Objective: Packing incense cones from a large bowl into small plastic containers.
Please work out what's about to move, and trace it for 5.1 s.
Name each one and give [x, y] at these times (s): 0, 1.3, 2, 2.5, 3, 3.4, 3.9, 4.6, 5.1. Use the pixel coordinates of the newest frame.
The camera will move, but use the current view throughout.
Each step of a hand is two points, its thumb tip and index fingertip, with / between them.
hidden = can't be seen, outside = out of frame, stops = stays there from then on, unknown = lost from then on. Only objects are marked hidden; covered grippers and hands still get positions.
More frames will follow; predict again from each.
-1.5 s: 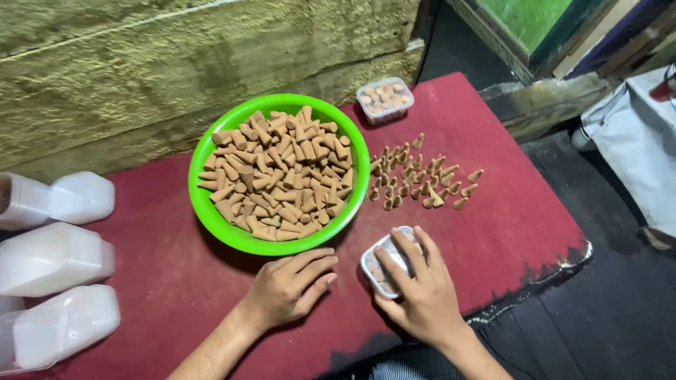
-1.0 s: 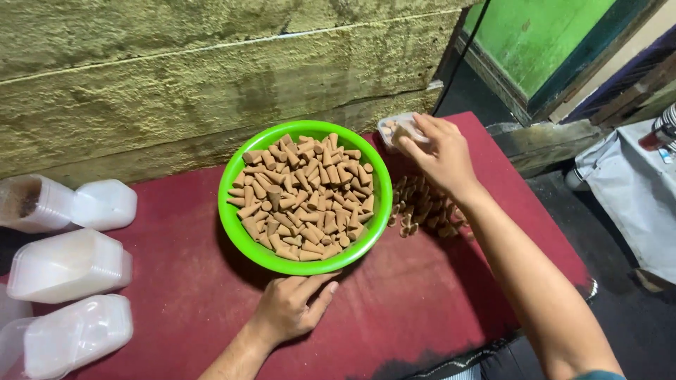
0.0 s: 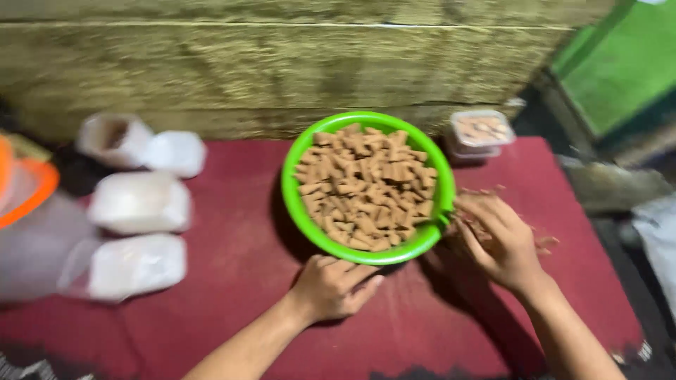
open clear plastic container: [131, 203] [113, 186] [401, 332] [404, 317] stops
left hand: [378, 275]/[377, 266] [136, 195]/[134, 193] [377, 352]/[381, 341] [404, 344]/[414, 300] [408, 200]/[415, 177] [414, 186]/[423, 171] [404, 187]/[416, 172] [403, 181]/[406, 175] [400, 170]/[398, 154]
right hand: [463, 224]/[456, 202] [421, 254]/[411, 238] [451, 240]/[450, 224] [486, 214]/[486, 204] [451, 221]/[447, 208] [456, 221]/[452, 208] [458, 224]/[454, 211] stops

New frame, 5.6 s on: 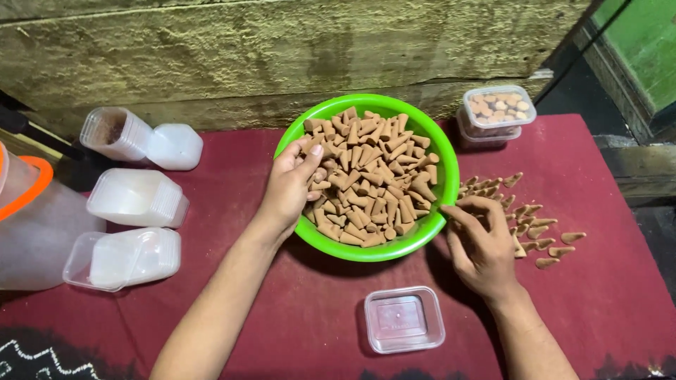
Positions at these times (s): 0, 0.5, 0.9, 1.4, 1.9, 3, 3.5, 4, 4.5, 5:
open clear plastic container: [404, 320] [404, 320] [404, 320] [404, 320] [411, 319] [390, 341] [373, 330] stops
brown incense cone: [315, 147] [321, 152] hidden hidden hidden hidden hidden [350, 300] stops
left hand: [316, 147]/[323, 141] [313, 160]/[312, 139] [318, 187]/[329, 174] [321, 192]/[328, 181] [423, 316]/[430, 306] [370, 307]/[391, 274] [352, 308]/[365, 287] [346, 308]/[360, 279] [341, 274]/[356, 281] [348, 267]/[334, 299]
right hand: [453, 224]/[445, 206] [455, 223]/[446, 204] [452, 224]/[444, 203] [453, 225]/[444, 204] [450, 223]/[444, 202] [451, 227]/[445, 204] [396, 239]/[394, 216] [368, 214]/[372, 212] [368, 313]/[364, 301] [373, 274]/[382, 262]

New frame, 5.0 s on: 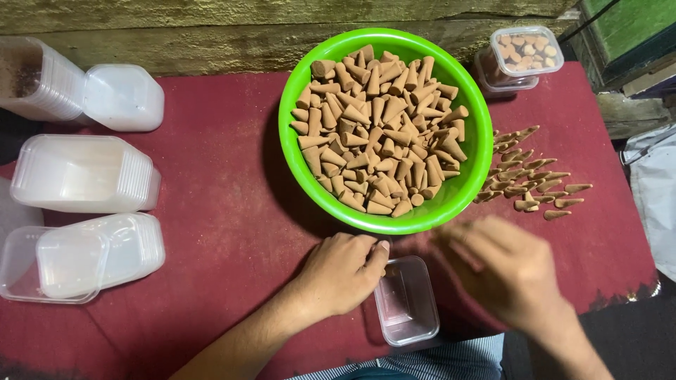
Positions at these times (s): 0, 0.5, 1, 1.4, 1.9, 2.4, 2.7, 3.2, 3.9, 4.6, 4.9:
brown incense cone: hidden hidden [433, 188] [417, 267] [407, 267] stops
left hand: [386, 242]/[371, 277] [381, 233]/[370, 245] [387, 234]/[367, 250] [386, 238]/[366, 255] [389, 239]/[363, 253] [385, 240]/[354, 261] [388, 240]/[358, 262] [384, 245]/[366, 255] [386, 245]/[365, 256] [388, 244]/[369, 253] [388, 242]/[356, 266]
right hand: [426, 250]/[439, 237] [409, 184]/[412, 163] [431, 197]/[440, 180] [431, 288]/[420, 274] [414, 284]/[413, 279] [442, 241]/[452, 226] [427, 190]/[435, 141] [422, 191]/[427, 155] [408, 195]/[416, 166] [397, 121]/[390, 85] [406, 127]/[395, 103]

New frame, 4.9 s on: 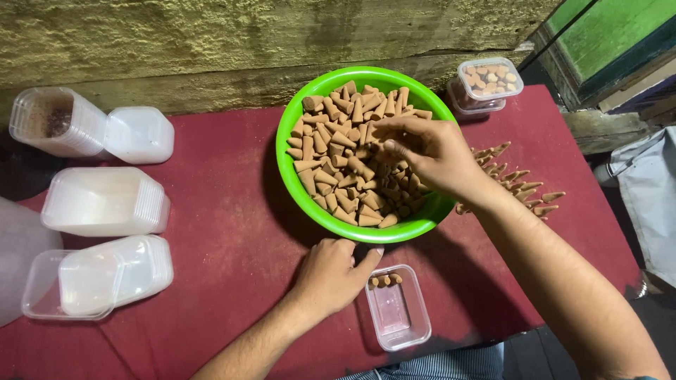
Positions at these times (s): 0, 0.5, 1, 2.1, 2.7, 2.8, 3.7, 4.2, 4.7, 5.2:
brown incense cone: hidden hidden hidden hidden hidden hidden hidden [408, 168] [442, 114] [436, 111]
left hand: [378, 251]/[349, 275] [378, 252]/[349, 275] [378, 252]/[351, 273] [384, 253]/[355, 275] [381, 250]/[365, 259] [382, 250]/[364, 262] [380, 251]/[357, 268] stops
right hand: [383, 146]/[372, 126] [398, 158]/[401, 142] [390, 205]/[391, 181] [407, 176]/[396, 161] [395, 214]/[395, 173] [392, 209]/[400, 191] [409, 177]/[406, 181] [418, 160]/[403, 153] [437, 148]/[437, 134] [390, 190]/[385, 182]

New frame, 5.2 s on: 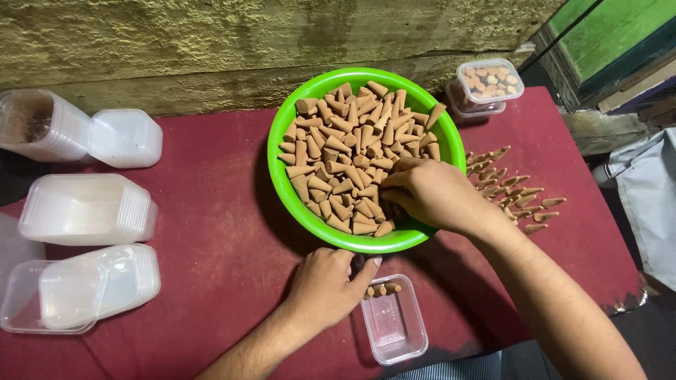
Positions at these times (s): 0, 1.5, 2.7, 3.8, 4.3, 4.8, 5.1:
brown incense cone: hidden [411, 237] hidden hidden hidden [385, 305] [385, 305]
brown incense cone: hidden hidden hidden [393, 282] [396, 293] [398, 300] [400, 304]
right hand: [386, 196]/[381, 187] [412, 252]/[416, 248] [396, 320]/[399, 312] [414, 293]/[387, 270] [402, 322]/[394, 309] [418, 295]/[387, 271] [395, 178]/[407, 182]

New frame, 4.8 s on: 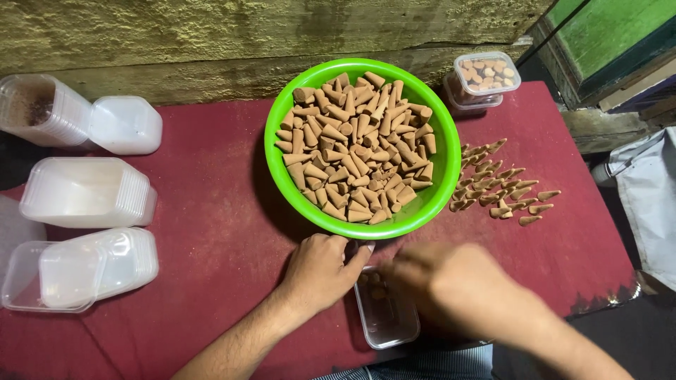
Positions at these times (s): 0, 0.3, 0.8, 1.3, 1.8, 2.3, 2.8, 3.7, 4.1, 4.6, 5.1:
brown incense cone: hidden hidden hidden hidden hidden [410, 139] [395, 126] hidden hidden hidden hidden
left hand: [367, 249]/[341, 268] [368, 248]/[340, 268] [369, 248]/[342, 266] [369, 249]/[343, 265] [368, 248]/[343, 265] [369, 248]/[343, 269] [370, 250]/[345, 271] [349, 243]/[332, 262] [347, 243]/[327, 256] [339, 246]/[329, 251] [343, 250]/[329, 260]
right hand: [409, 283]/[379, 259] [390, 169]/[401, 173] [398, 164]/[410, 172] [387, 172]/[381, 156] [396, 174]/[398, 166] [407, 151]/[407, 124] [402, 137]/[398, 118] [350, 191]/[347, 158] [351, 197]/[346, 165] [360, 183]/[353, 162] [393, 131]/[400, 122]

